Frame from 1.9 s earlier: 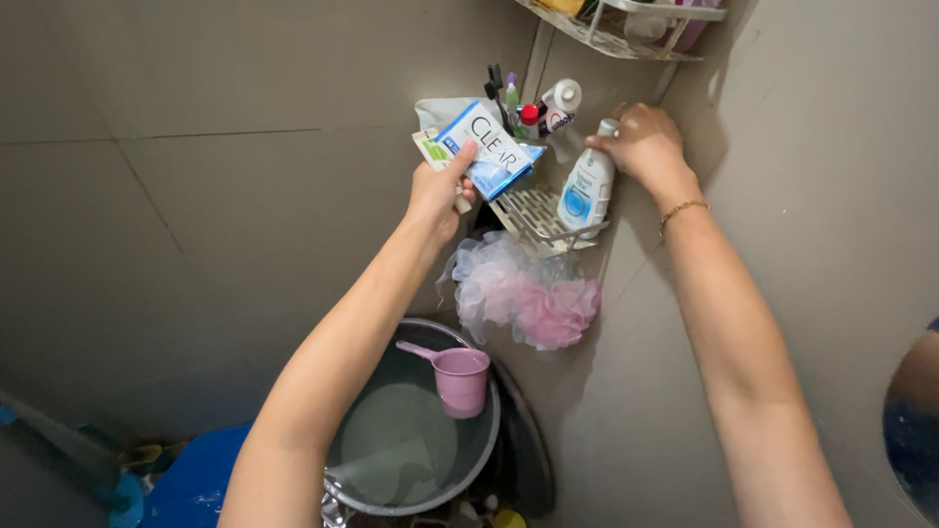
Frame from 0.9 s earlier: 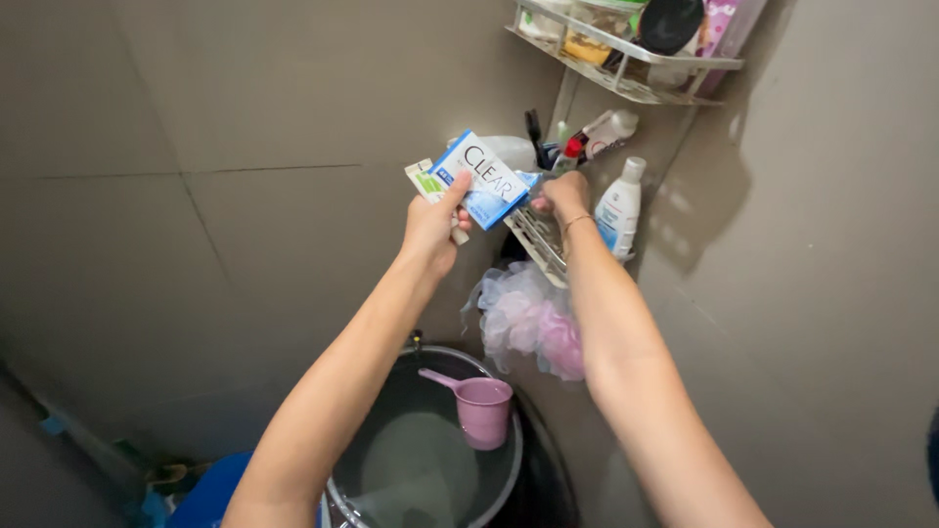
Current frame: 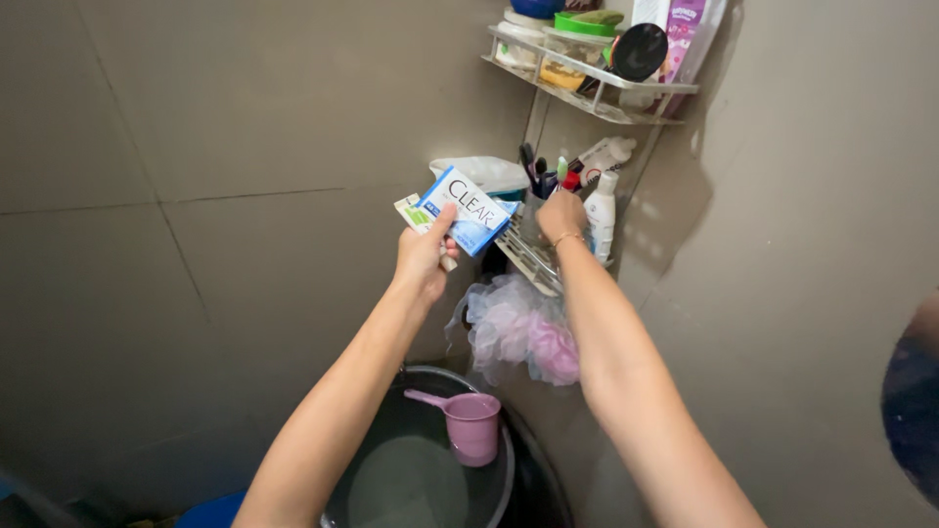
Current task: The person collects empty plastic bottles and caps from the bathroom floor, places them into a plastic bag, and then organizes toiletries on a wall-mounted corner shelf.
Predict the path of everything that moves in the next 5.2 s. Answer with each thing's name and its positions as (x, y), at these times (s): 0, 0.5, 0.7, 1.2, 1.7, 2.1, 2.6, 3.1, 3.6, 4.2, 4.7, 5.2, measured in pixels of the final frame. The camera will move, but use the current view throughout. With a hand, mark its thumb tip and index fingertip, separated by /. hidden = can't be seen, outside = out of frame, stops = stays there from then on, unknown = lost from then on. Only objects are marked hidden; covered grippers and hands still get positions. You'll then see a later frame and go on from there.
blue and white Clear shampoo sachet: (465, 210) (471, 223) (463, 224) (436, 226) (437, 238) (466, 254) (433, 281) (267, 286) (285, 301) (295, 293) (306, 299) (309, 295)
small green and white tube: (420, 220) (422, 229) (415, 231) (390, 238) (393, 250) (422, 253) (386, 262) (202, 289) (223, 298) (236, 287) (249, 292) (252, 289)
red toothpaste tube: hidden (609, 270) (620, 271) (622, 271) (624, 270) (561, 277) (419, 228) (226, 235) (250, 249) (264, 242) (277, 250) (278, 246)
teal plastic holder with white cap: (506, 195) (506, 195) (506, 195) (506, 195) (506, 195) (506, 195) (506, 195) (506, 195) (506, 195) (439, 206) (437, 209) (450, 212)
left hand: (451, 206)/(451, 214) (455, 217)/(454, 225) (447, 219)/(447, 227) (421, 224)/(422, 231) (423, 235)/(422, 240) (450, 244)/(454, 253) (418, 267)/(417, 274) (241, 274)/(251, 284) (263, 290)/(265, 302) (274, 282)/(276, 294) (286, 289)/(288, 299) (290, 284)/(294, 294)
right hand: (549, 208)/(553, 209) (572, 217)/(570, 221) (576, 224)/(575, 228) (555, 226)/(578, 225) (572, 229)/(571, 233) (541, 196)/(547, 216) (465, 203)/(454, 199) (499, 190)/(503, 191) (468, 181)/(472, 181) (458, 215)/(493, 181) (468, 228)/(465, 200) (481, 211)/(472, 199)

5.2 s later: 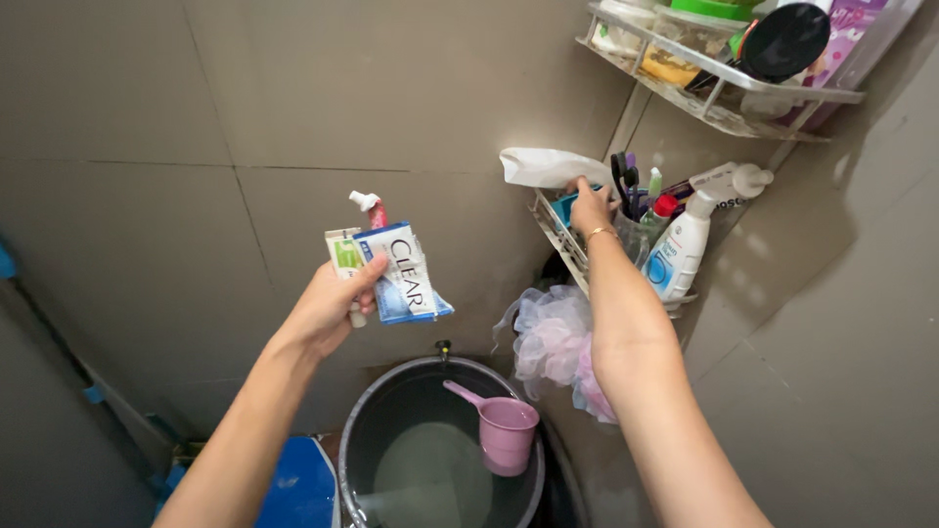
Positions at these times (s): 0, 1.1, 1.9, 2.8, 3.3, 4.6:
blue and white Clear shampoo sachet: (399, 273) (459, 267) (432, 285) (620, 296) (690, 283) hidden
small green and white tube: (346, 258) (406, 260) (408, 266) (554, 281) (619, 255) (406, 215)
red toothpaste tube: (377, 217) (424, 224) (410, 219) (566, 245) (650, 218) (420, 204)
teal plastic holder with white cap: (568, 208) (587, 183) hidden (798, 495) outside hidden
left hand: (384, 259)/(384, 269) (439, 252)/(438, 262) (439, 252)/(448, 246) (583, 266)/(585, 274) (666, 251)/(652, 262) (435, 202)/(431, 206)
right hand: (577, 201)/(570, 187) (558, 203)/(556, 202) (477, 255)/(420, 210) (683, 298)/(676, 270) (733, 320)/(703, 282) (591, 141)/(600, 140)

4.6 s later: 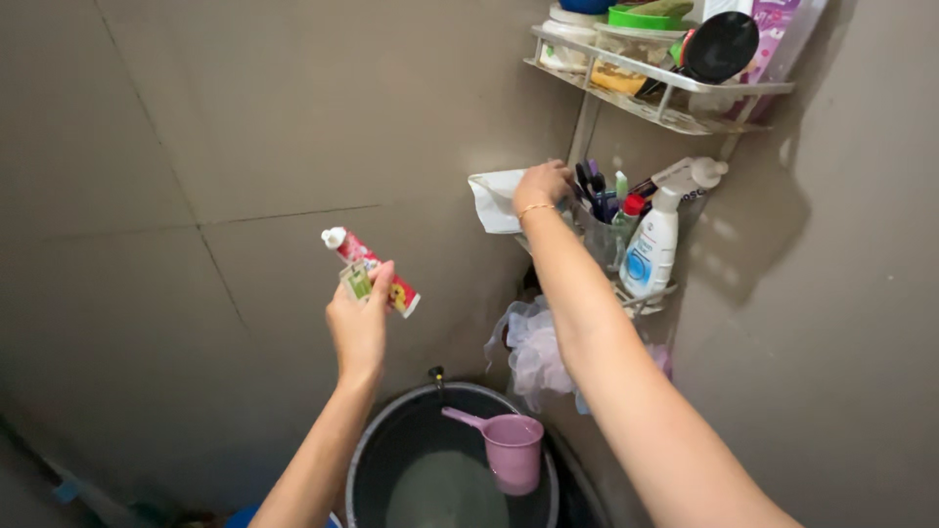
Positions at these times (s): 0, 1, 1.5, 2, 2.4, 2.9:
blue and white Clear shampoo sachet: hidden (535, 206) (554, 261) (554, 261) (554, 261) hidden
small green and white tube: (359, 285) (344, 290) (380, 278) (400, 317) (397, 338) (345, 353)
red toothpaste tube: (373, 271) (366, 278) (375, 249) (427, 294) (466, 328) (408, 338)
teal plastic holder with white cap: hidden hidden (433, 273) (452, 337) (449, 336) (401, 356)
left hand: (388, 267)/(385, 271) (374, 275)/(378, 279) (399, 258)/(415, 267) (424, 299)/(446, 292) (419, 316)/(433, 310) (372, 337)/(389, 332)
right hand: (538, 178)/(547, 175) (539, 170)/(534, 160) (413, 249)/(393, 234) (428, 321)/(388, 284) (457, 303)/(417, 259) (505, 236)/(507, 237)

